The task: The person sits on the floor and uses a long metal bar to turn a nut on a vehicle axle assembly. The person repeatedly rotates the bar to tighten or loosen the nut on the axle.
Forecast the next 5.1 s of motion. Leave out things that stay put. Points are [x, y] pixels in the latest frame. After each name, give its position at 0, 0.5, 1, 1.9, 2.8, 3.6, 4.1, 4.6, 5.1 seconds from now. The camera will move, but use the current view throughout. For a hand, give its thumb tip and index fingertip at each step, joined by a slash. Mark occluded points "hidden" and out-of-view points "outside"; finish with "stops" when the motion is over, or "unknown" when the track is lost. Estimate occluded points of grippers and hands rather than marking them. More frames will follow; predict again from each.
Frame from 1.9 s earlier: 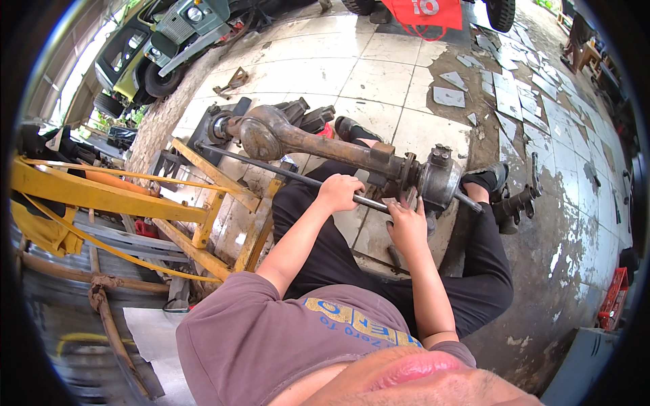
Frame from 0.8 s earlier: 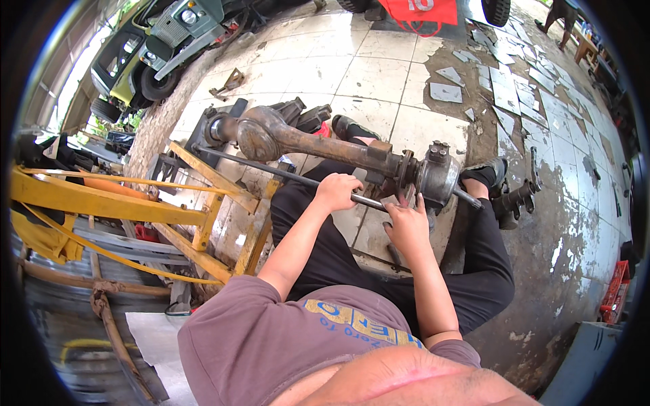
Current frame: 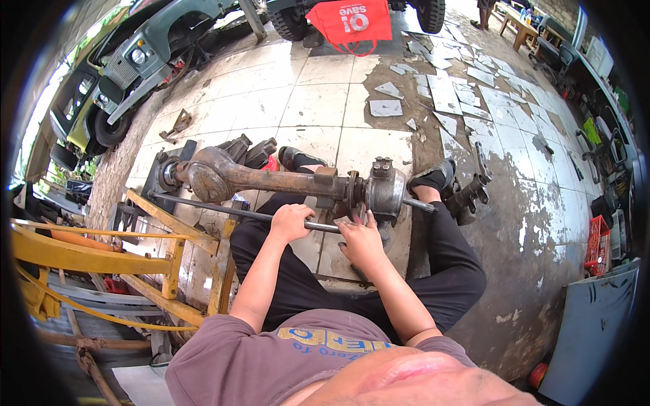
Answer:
left hand: [309, 224]/[311, 217] [310, 224]/[312, 218] [311, 225]/[312, 217] [311, 224]/[312, 217] [319, 231]/[321, 222] [319, 231]/[321, 222] [319, 232]/[321, 221] [320, 233]/[321, 224] [321, 231]/[325, 218]
right hand: [346, 244]/[341, 224] [347, 245]/[342, 224] [346, 244]/[341, 222] [359, 245]/[345, 224] [368, 262]/[360, 235] [355, 263]/[354, 233] stops

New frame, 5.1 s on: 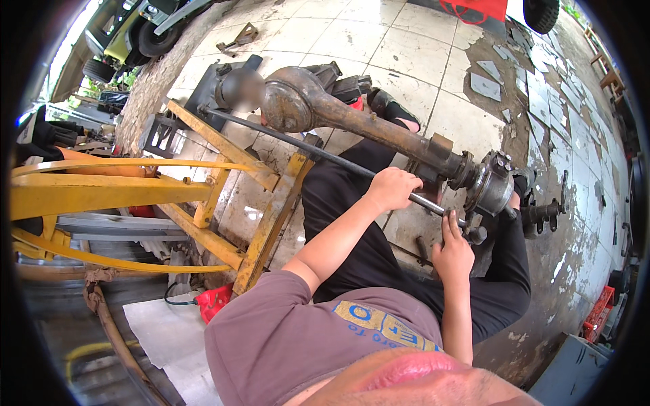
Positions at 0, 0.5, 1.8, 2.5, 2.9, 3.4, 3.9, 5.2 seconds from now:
long metal bar: [345, 163] [344, 165] [346, 165] [348, 168] [369, 174] [371, 174] [371, 172] [352, 166]
left hand: [409, 200]/[417, 187] [407, 200]/[413, 189] [405, 194]/[414, 187] [406, 197]/[414, 189] [402, 161]/[417, 124] [299, 98]/[353, 27] [299, 80]/[369, 19] [420, 184]/[420, 183]

